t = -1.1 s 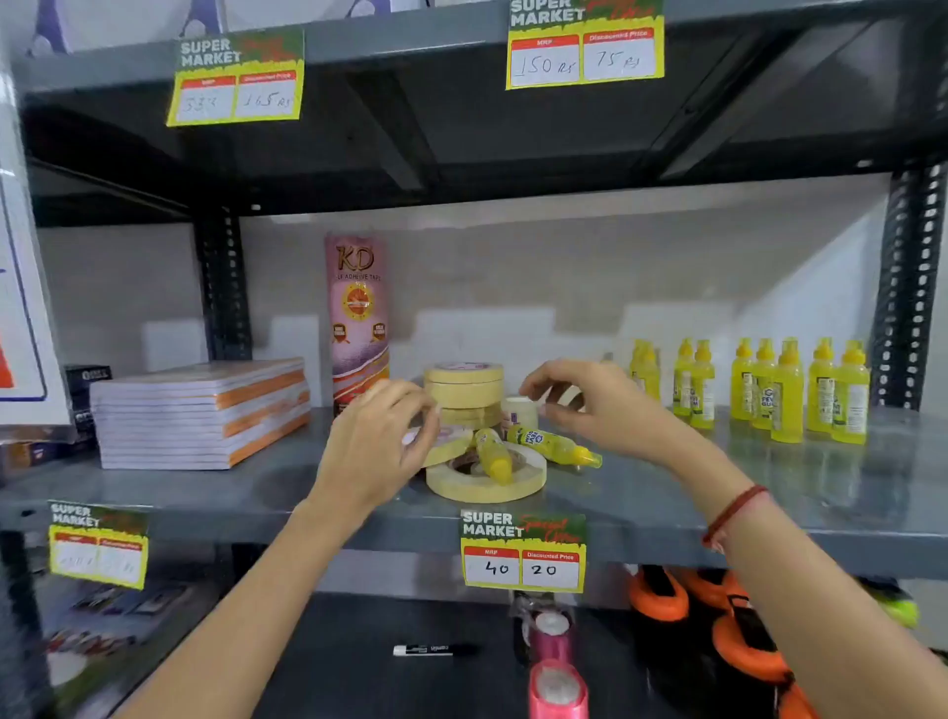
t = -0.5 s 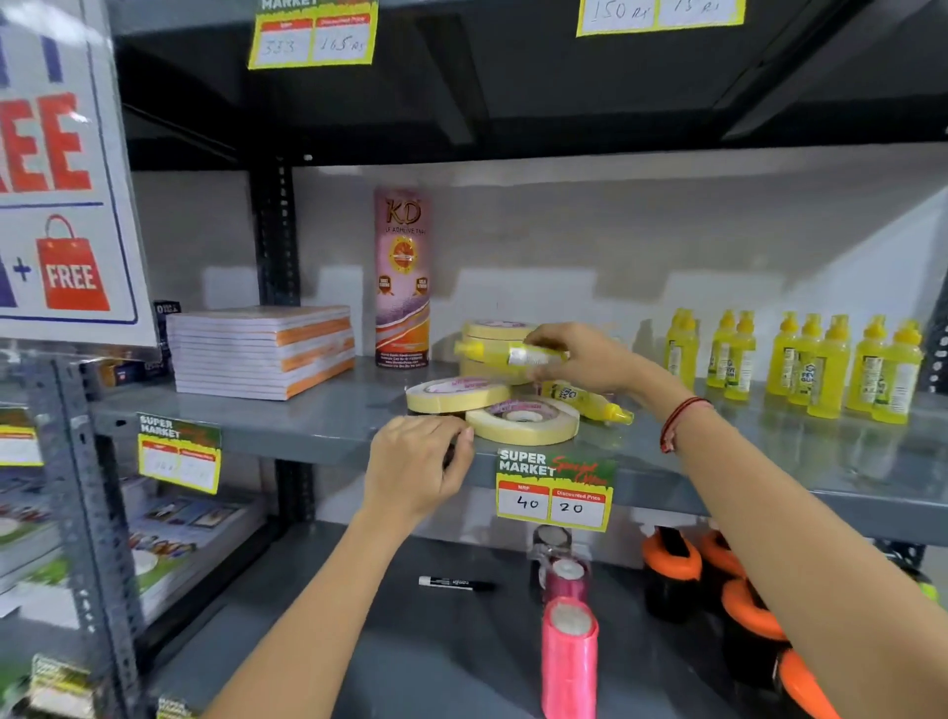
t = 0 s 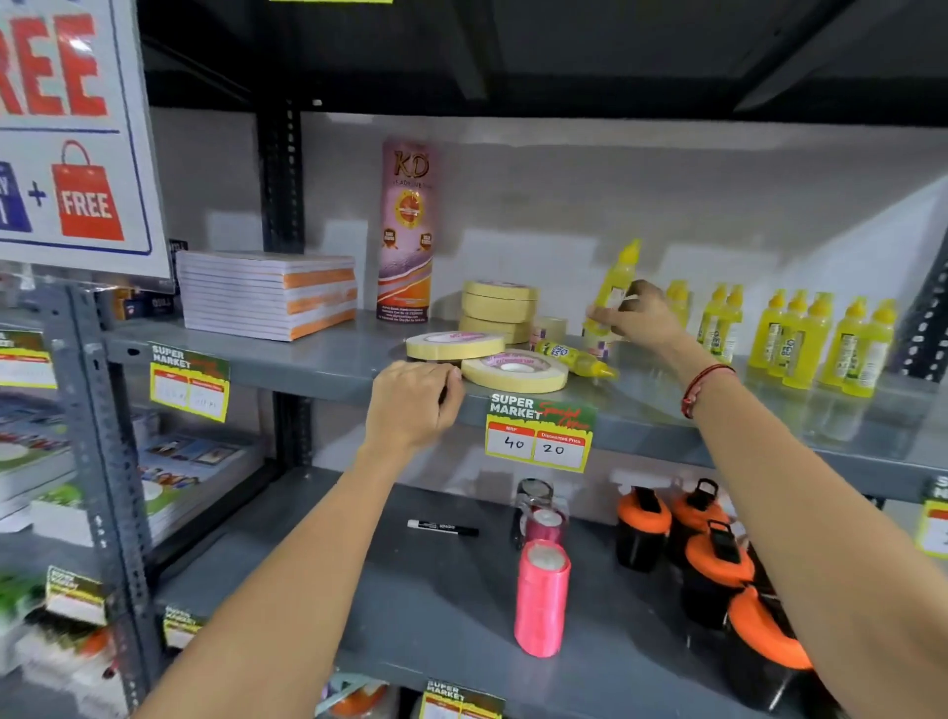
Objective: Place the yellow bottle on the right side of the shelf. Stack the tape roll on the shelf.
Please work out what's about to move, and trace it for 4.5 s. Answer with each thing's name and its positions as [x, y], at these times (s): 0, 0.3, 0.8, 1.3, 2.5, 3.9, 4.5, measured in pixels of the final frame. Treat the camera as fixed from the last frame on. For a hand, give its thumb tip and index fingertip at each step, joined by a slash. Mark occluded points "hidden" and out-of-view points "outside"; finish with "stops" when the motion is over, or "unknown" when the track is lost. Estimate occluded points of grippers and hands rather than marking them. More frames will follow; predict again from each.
yellow glue bottle: [613, 292] [694, 304] [741, 327] stops
yellow glue bottle: [575, 359] [575, 359] [575, 359] [575, 359] [694, 329] stops
large masking tape roll: [455, 345] [455, 345] [455, 345] [455, 345] [455, 345] [480, 264] [496, 277]
right hand: [588, 313]/[613, 305] [658, 326]/[681, 330] [723, 366]/[742, 367] [605, 325]/[568, 319] [670, 344]/[698, 354] [487, 292]/[488, 273] [482, 289]/[491, 282]

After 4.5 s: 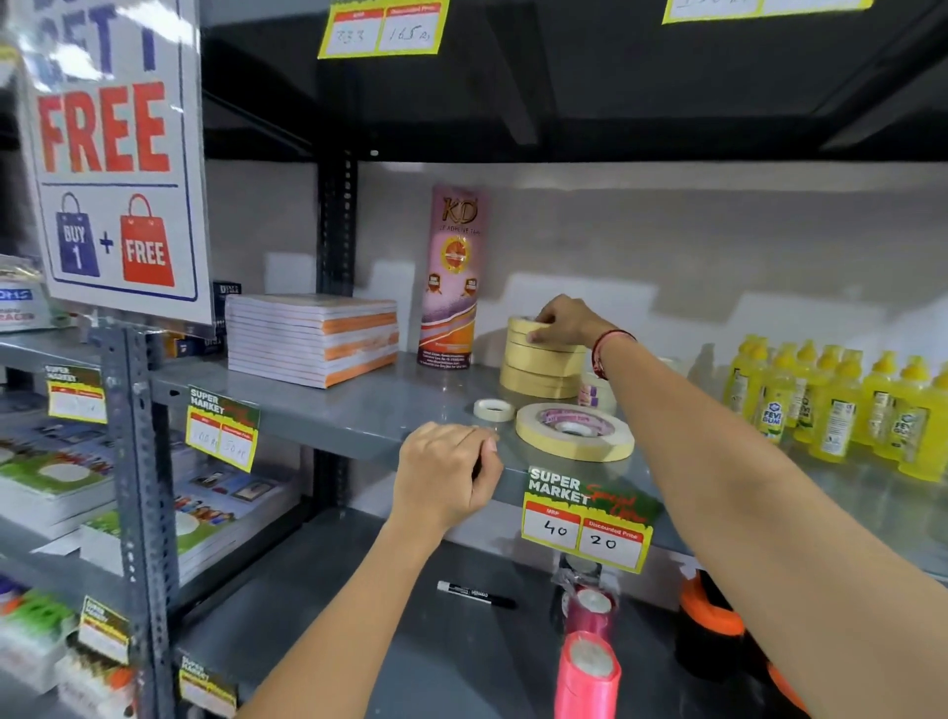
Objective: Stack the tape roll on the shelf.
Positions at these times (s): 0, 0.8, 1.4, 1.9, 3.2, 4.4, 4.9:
large masking tape roll: [573, 431] [573, 431] [580, 407] [542, 289] [554, 318] stops
small white tape roll: [493, 409] [493, 409] [493, 409] [493, 409] [490, 411] [599, 378] [600, 371]
left hand: [480, 432]/[486, 444] [480, 432]/[480, 451] [481, 432]/[466, 469] [480, 432]/[480, 452] stops
right hand: [527, 339]/[538, 331] [518, 402]/[543, 403] [521, 385]/[549, 384] [543, 309]/[561, 304] [481, 424]/[483, 401] [578, 372]/[617, 357] [552, 441]/[567, 428]

